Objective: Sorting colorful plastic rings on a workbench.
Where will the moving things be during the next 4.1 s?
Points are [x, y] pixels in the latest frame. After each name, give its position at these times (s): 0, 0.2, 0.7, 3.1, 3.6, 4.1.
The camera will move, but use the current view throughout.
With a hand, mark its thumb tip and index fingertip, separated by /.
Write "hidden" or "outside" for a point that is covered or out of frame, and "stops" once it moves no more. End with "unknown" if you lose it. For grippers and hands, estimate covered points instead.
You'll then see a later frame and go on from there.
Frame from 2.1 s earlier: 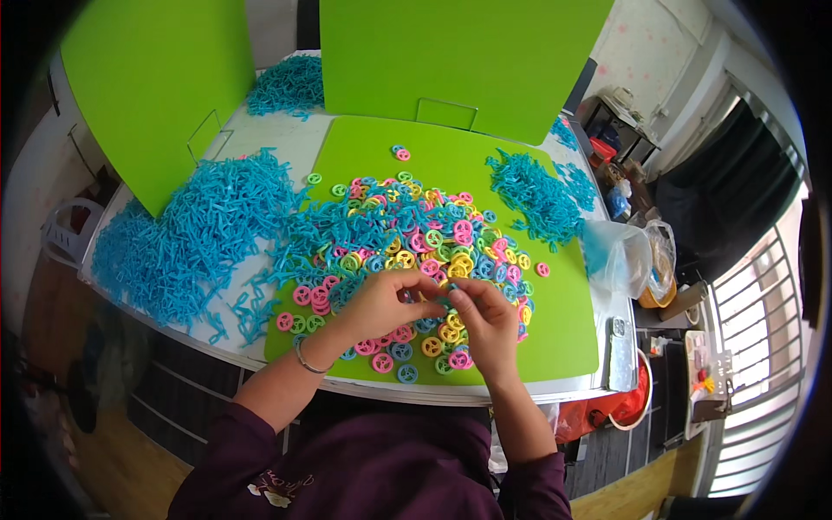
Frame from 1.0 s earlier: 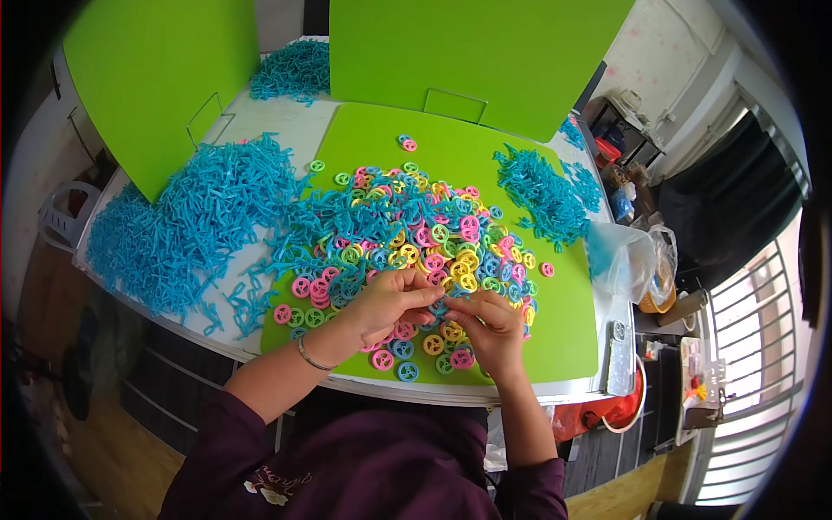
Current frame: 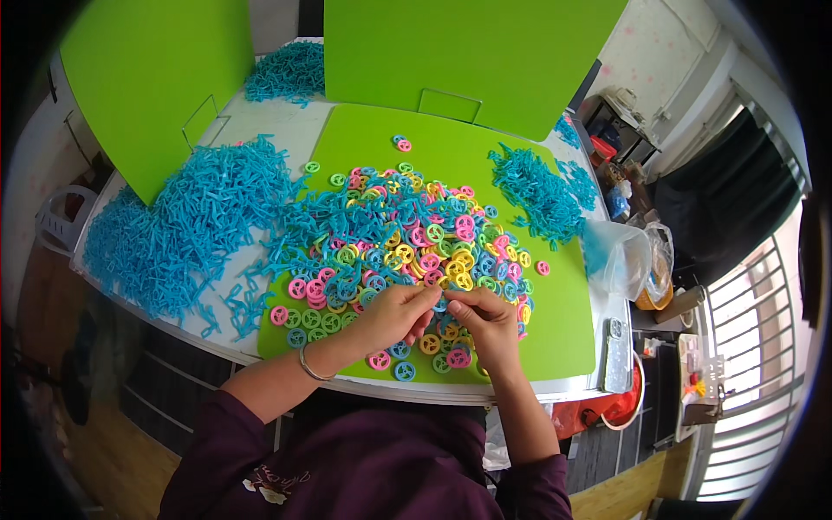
teal plastic toy frame with blue wheels: [443, 298] [442, 301] [450, 298] [458, 298] [496, 332] hidden
left hand: [438, 287]/[427, 321] [434, 291]/[422, 325] [442, 293]/[429, 329] [441, 295]/[449, 285] [391, 248]/[393, 226] [394, 267]/[390, 251]
right hand: [450, 307]/[449, 292] [452, 308]/[449, 297] [456, 308]/[454, 297] [460, 305]/[465, 285] [492, 343]/[499, 326] [524, 431]/[529, 405]

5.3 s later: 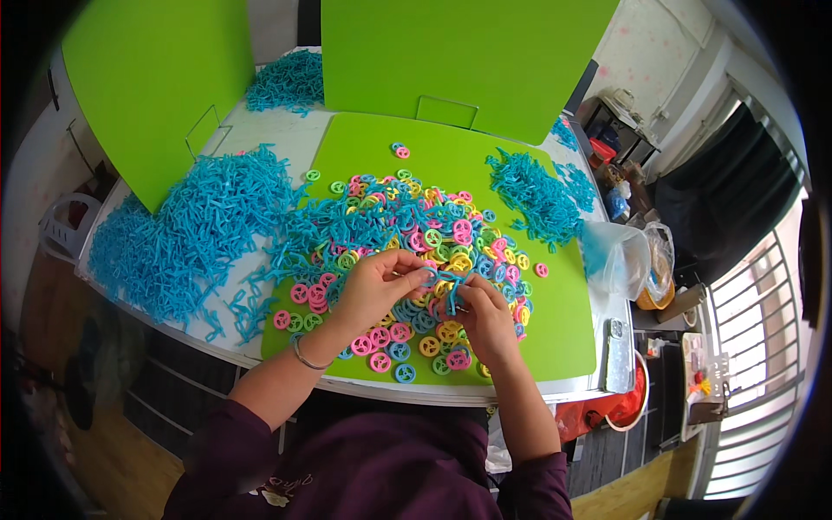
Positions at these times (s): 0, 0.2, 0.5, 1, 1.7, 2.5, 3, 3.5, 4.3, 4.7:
teal plastic toy frame: [454, 289] [450, 292] [449, 294] [456, 292] [447, 296] [443, 290] [444, 291] [449, 299] [488, 282] [470, 280]
blue plastic wheel ring: hidden hidden hidden hidden hidden hidden hidden hidden [401, 310] [417, 278]
left hand: [426, 276]/[426, 270] [428, 279]/[429, 273] [425, 274]/[427, 274] [427, 280]/[436, 283] [424, 274]/[412, 307] [428, 283]/[420, 319] [430, 285]/[429, 321] [435, 291]/[433, 281] [411, 324]/[412, 304] [417, 280]/[417, 279]
right hand: [466, 286]/[447, 276] [458, 288]/[445, 271] [449, 293]/[445, 289] [454, 295]/[457, 282] [450, 297]/[456, 293] [447, 287]/[459, 299] [449, 284]/[457, 295] [454, 283]/[452, 285] [471, 294]/[472, 284] [462, 291]/[460, 284]

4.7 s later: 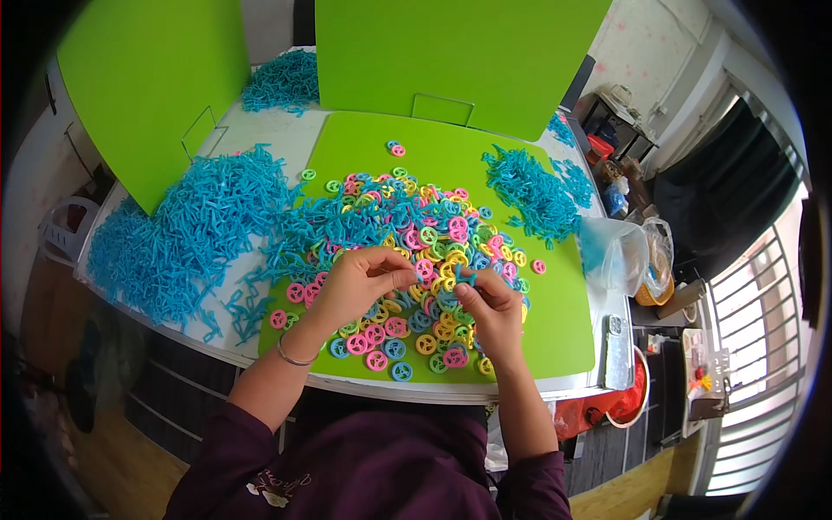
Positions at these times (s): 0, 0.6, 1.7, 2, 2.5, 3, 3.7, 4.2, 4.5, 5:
teal plastic toy frame: [465, 277] [437, 295] [522, 395] [501, 436] hidden hidden hidden hidden hidden hidden
blue plastic wheel ring: [412, 276] [428, 288] hidden hidden hidden hidden hidden hidden hidden hidden
teal plastic toy frame: hidden hidden hidden hidden hidden [434, 258] [436, 282] [435, 283] [428, 287] [438, 277]
blue plastic wheel ring: hidden hidden hidden [398, 291] [414, 293] [411, 268] [416, 270] [423, 277] [420, 279] [396, 248]
left hand: [412, 278]/[412, 277] [416, 285]/[417, 284] [368, 306]/[369, 284] [397, 300]/[392, 285] [416, 298]/[413, 286] [405, 266]/[406, 258] [406, 267]/[412, 262] [414, 273]/[421, 270] [412, 275]/[418, 272] [390, 245]/[394, 241]
right hand: [457, 288]/[456, 281] [434, 303]/[432, 283] [522, 409]/[522, 386] [527, 432]/[529, 406] [415, 217]/[427, 209] [440, 270]/[446, 257] [443, 285]/[446, 276] [437, 288]/[435, 268] [434, 295]/[430, 274] [435, 308]/[425, 290]

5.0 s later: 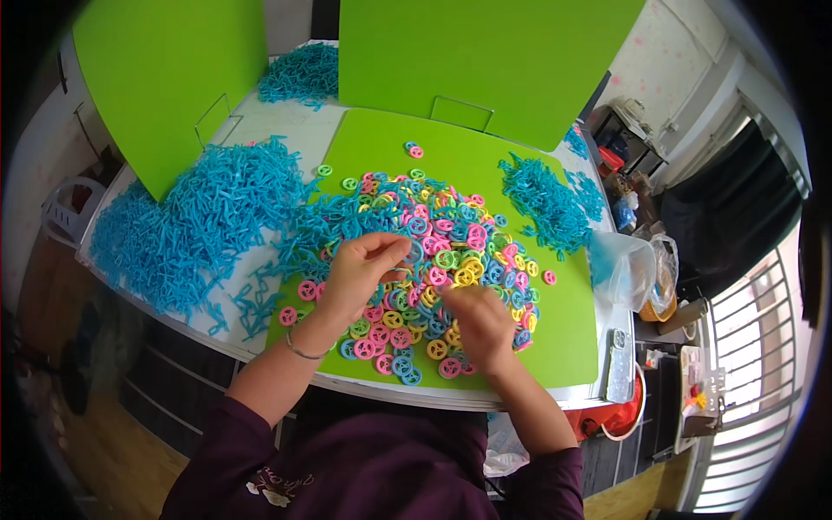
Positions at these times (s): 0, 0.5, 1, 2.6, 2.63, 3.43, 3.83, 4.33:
teal plastic toy frame: [452, 283] [462, 274] [453, 278] [484, 286] [489, 280] [445, 290] [455, 286] [454, 289]
blue plastic wheel ring: [412, 251] [442, 275] [443, 276] hidden hidden hidden hidden hidden
blue plastic wheel ring: hidden hidden hidden hidden hidden [426, 281] [431, 273] [443, 281]
left hand: [406, 248]/[409, 244] [432, 274]/[435, 269] [431, 280]/[434, 273] [434, 301]/[435, 292] [431, 308]/[432, 296] [422, 272]/[429, 266] [423, 273]/[429, 264] [431, 282]/[431, 276]
right hand: [447, 313]/[440, 295] [464, 283]/[465, 263] [452, 288]/[451, 270] [469, 300]/[468, 284] [473, 295]/[476, 277] [440, 297]/[441, 298] [446, 293]/[446, 291] [444, 296]/[446, 301]

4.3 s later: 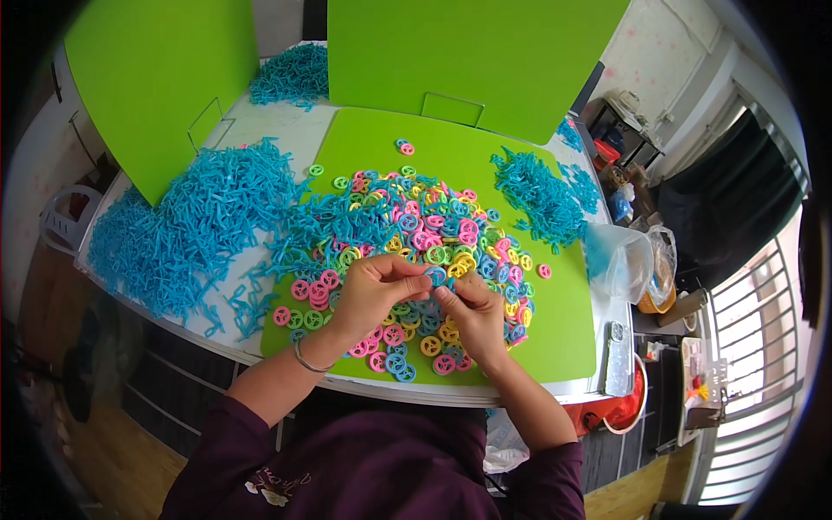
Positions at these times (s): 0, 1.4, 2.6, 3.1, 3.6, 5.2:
teal plastic toy frame: hidden hidden [445, 297] [442, 295] [446, 298] [470, 288]
left hand: [423, 279]/[424, 273] [409, 285]/[402, 269] [423, 282]/[425, 275] [423, 274]/[428, 268] [427, 284]/[436, 274] [419, 296]/[420, 280]
right hand: [437, 292]/[440, 298] [530, 430]/[528, 404] [439, 301]/[443, 291] [429, 307]/[430, 298] [439, 302]/[445, 286] [471, 288]/[464, 285]

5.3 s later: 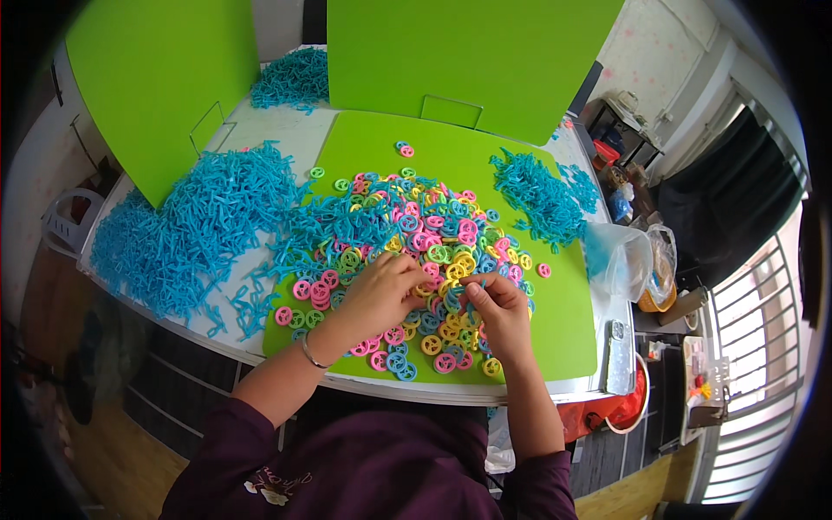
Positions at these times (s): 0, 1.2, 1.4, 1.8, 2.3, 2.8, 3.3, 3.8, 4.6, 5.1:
teal plastic toy frame: [469, 287] [454, 309] [452, 313] [451, 313] [455, 312] [444, 312] [451, 310] stops
yellow plastic wheel ring: [422, 289] [445, 291] [446, 299] [446, 296] [445, 300] [438, 292] [438, 283] [446, 283] stops
left hand: [420, 298]/[422, 282] [431, 295]/[439, 286] [430, 298]/[440, 290] [424, 293]/[441, 291] [426, 297]/[440, 295] [430, 287]/[432, 288] [429, 277]/[432, 276] [436, 283]/[437, 282] stops
right hand: [469, 288]/[463, 285] [463, 287]/[463, 293] [460, 291]/[460, 296] [461, 292]/[462, 299] [459, 297]/[463, 300] [445, 300]/[452, 299] [453, 292]/[451, 293] [454, 288]/[451, 292] [455, 290]/[452, 285] [453, 291]/[450, 277]

